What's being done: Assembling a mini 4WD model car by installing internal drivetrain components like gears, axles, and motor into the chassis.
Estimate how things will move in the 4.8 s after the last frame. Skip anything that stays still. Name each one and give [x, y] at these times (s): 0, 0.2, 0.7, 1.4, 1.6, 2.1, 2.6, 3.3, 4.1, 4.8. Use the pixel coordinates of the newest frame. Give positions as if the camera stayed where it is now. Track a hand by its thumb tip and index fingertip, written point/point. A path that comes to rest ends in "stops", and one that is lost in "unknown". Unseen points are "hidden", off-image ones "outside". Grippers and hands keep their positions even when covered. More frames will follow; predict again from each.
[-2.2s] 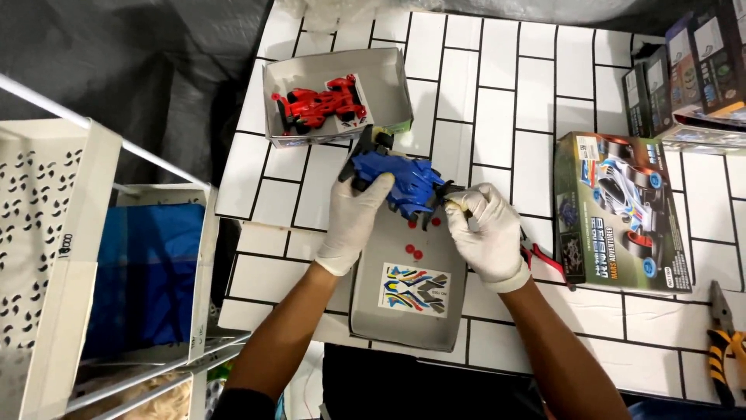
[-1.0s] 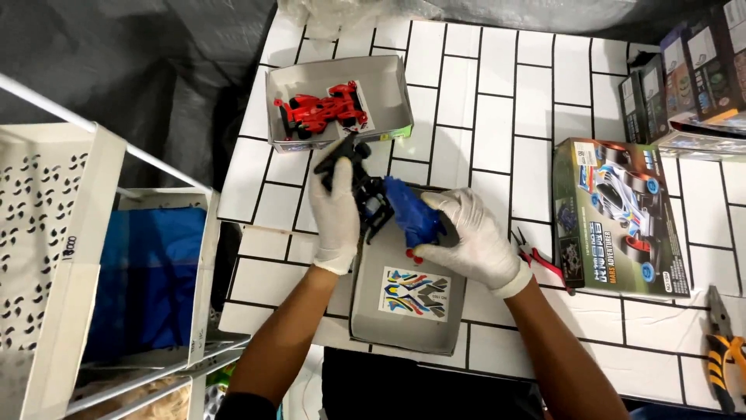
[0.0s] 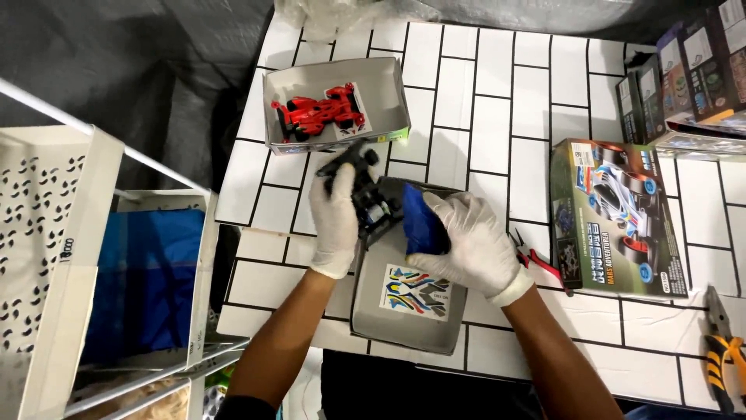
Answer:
blue car body shell: [420, 222] [414, 243] [424, 268] [431, 290] stops
black car chassis: [366, 195] [363, 193] [387, 207] [370, 192] [388, 210] [408, 229] [409, 238] [414, 236] [417, 227] [419, 232]
small black wheel: [395, 205] [394, 206] [395, 207] [398, 211] [413, 234] hidden hidden hidden hidden hidden
small black wheel: [371, 157] [372, 157] [404, 175] [382, 155] [404, 177] hidden hidden [441, 205] [448, 200] [446, 206]
left hand: [359, 162]/[357, 157] [360, 163]/[358, 153] [397, 183]/[396, 155] [354, 154]/[353, 143] [368, 162]/[382, 159] [403, 188]/[408, 172] [403, 189]/[399, 177] [398, 202]/[410, 185] [424, 271]/[424, 237] [428, 271]/[428, 246]
right hand: [411, 261]/[424, 196] [408, 248]/[426, 210] [411, 248]/[425, 232] [442, 232]/[450, 213] [432, 229]/[441, 219] [410, 230]/[410, 227] [419, 240]/[426, 240] [433, 255]/[442, 239] [428, 282]/[444, 262] [438, 270]/[442, 269]

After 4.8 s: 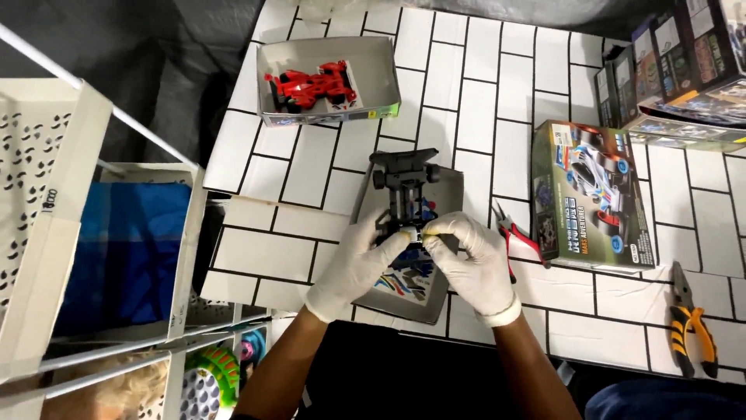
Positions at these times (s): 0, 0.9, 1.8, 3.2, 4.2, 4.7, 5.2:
black car chassis: [406, 198] [410, 196] [408, 189] [409, 192] [408, 201] [361, 185] [415, 205]
thin metal axle: hidden hidden hidden hidden [433, 245] [454, 222] [452, 219]
small black wheel: [432, 173] [436, 171] [434, 165] [435, 168] [435, 178] [380, 152] [441, 182]
left hand: [414, 236]/[414, 213] [415, 230]/[418, 222] [412, 227]/[418, 207] [411, 231]/[417, 206] [413, 239]/[416, 228] [376, 211]/[380, 194] [407, 227]/[386, 215]
right hand: [423, 235]/[427, 233] [430, 230]/[430, 227] [432, 222]/[427, 223] [439, 229]/[435, 229] [453, 238]/[451, 245] [483, 225]/[478, 227] [469, 219]/[469, 219]

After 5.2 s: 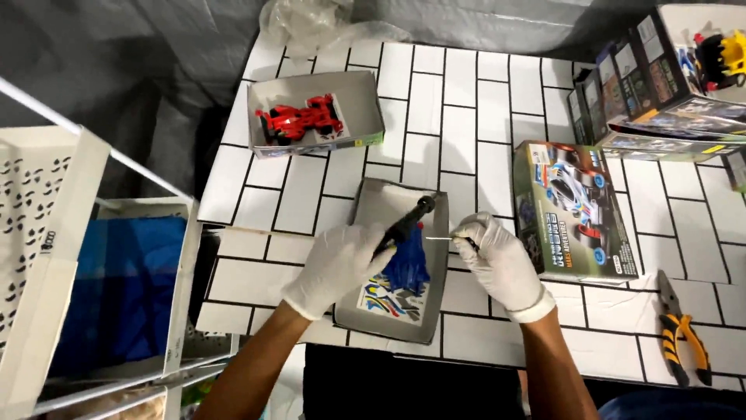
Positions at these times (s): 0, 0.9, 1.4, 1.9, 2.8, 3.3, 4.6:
black car chassis: [402, 228] [384, 230] stops
small black wheel: [471, 244] [470, 247] hidden hidden [425, 280] [426, 286] [423, 295]
small black wheel: [425, 204] [404, 211] stops
left hand: [396, 249]/[375, 239] [370, 237]/[355, 215] [433, 291]/[418, 275] [419, 330]/[415, 345] [417, 285]/[415, 279] [422, 290]/[418, 289] [395, 295]/[413, 280]
right hand: [456, 238]/[456, 238] [447, 246]/[453, 245] [426, 265]/[426, 274] [527, 238]/[523, 252] [424, 284]/[425, 273] [429, 286]/[434, 280] [444, 295]/[426, 285]

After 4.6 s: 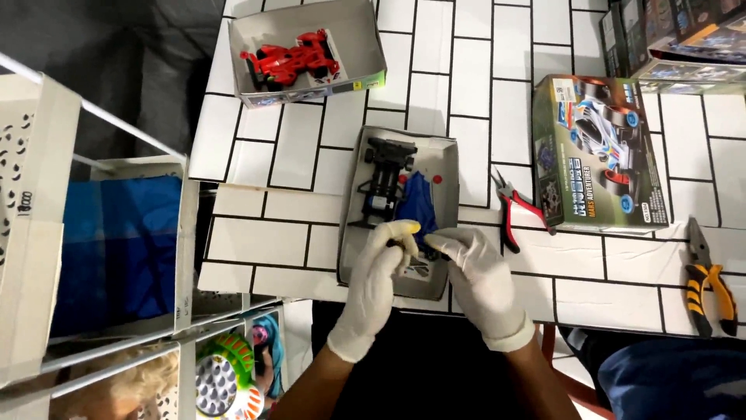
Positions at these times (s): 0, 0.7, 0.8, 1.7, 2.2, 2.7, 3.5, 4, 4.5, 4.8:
black car chassis: [384, 181] [384, 181] [384, 181] [384, 181] [384, 181] [384, 181] [387, 181] [418, 201] [414, 217] [387, 234]
small black wheel: [429, 250] [428, 248] [430, 251] [440, 254] [448, 254] [420, 266] hidden hidden hidden hidden
small black wheel: [408, 162] [408, 162] [408, 162] [408, 162] [408, 162] [408, 162] [410, 163] [412, 179] [414, 198] [415, 211]
left hand: [399, 251]/[418, 234] [416, 255]/[422, 238] [419, 256]/[421, 252] [429, 263]/[428, 259] [440, 272]/[438, 263] [392, 249]/[388, 250] [395, 210]/[352, 194] [408, 250]/[378, 221] [390, 240]/[372, 217] [383, 212]/[385, 203]
right hand: [452, 250]/[432, 240] [433, 256]/[439, 240] [432, 254]/[441, 244] [442, 254]/[451, 251] [450, 253]/[457, 250] [448, 262]/[444, 258] [433, 264]/[430, 254] [441, 237]/[440, 222] [431, 224]/[428, 216] [411, 233]/[414, 215]

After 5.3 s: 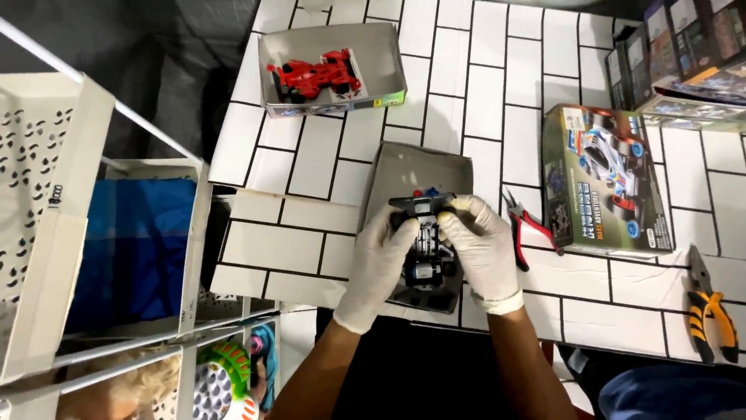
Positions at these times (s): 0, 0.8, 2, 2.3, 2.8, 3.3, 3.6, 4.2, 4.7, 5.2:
black car chassis: [425, 239] [422, 235] [417, 239] [416, 247] [425, 243] [425, 258] [414, 258] [397, 252] [396, 247] [394, 229]
thin metal axle: hidden hidden hidden hidden hidden hidden hidden [432, 224] [461, 229] hidden
left hand: [423, 220]/[424, 210] [417, 225]/[416, 225] [409, 229]/[410, 229] [409, 227]/[411, 230] [417, 232]/[412, 227] [413, 228]/[411, 211] [403, 224]/[411, 215] [389, 216]/[391, 210] [386, 215]/[390, 200] [452, 272]/[435, 257]
right hand: [439, 215]/[443, 206] [439, 212]/[446, 203] [430, 247]/[431, 232] [428, 247]/[428, 236] [439, 229]/[449, 210] [433, 226]/[449, 210] [425, 232]/[431, 220] [451, 220]/[448, 219] [469, 231]/[469, 230] [450, 260]/[451, 261]

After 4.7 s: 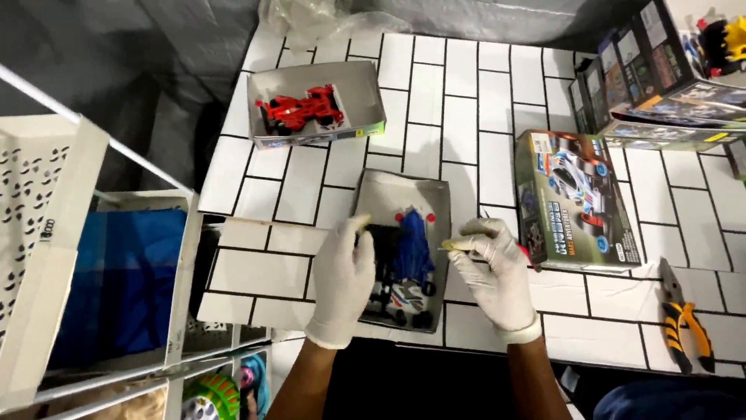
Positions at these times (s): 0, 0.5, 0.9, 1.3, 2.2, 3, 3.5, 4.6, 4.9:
black car chassis: [380, 266] [377, 248] stops
thin metal axle: [441, 247] hidden hidden hidden [424, 215] stops
small black wheel: hidden hidden hidden [469, 243] hidden [430, 271] [439, 271] [425, 271] [425, 274]
left hand: [368, 236]/[372, 221] [433, 289]/[417, 275] [425, 286]/[415, 291] [396, 278]/[411, 296] [415, 272]/[411, 272] [425, 279]/[422, 278] [438, 290]/[434, 282] [414, 274]/[417, 267] [418, 278]/[416, 278]
right hand: [448, 249]/[449, 247] [430, 278]/[432, 278] [473, 254]/[467, 254] [447, 245]/[451, 229] [423, 274]/[427, 265] [435, 277]/[439, 273] [441, 271]/[448, 266] [430, 276]/[427, 263] [423, 277]/[429, 269]

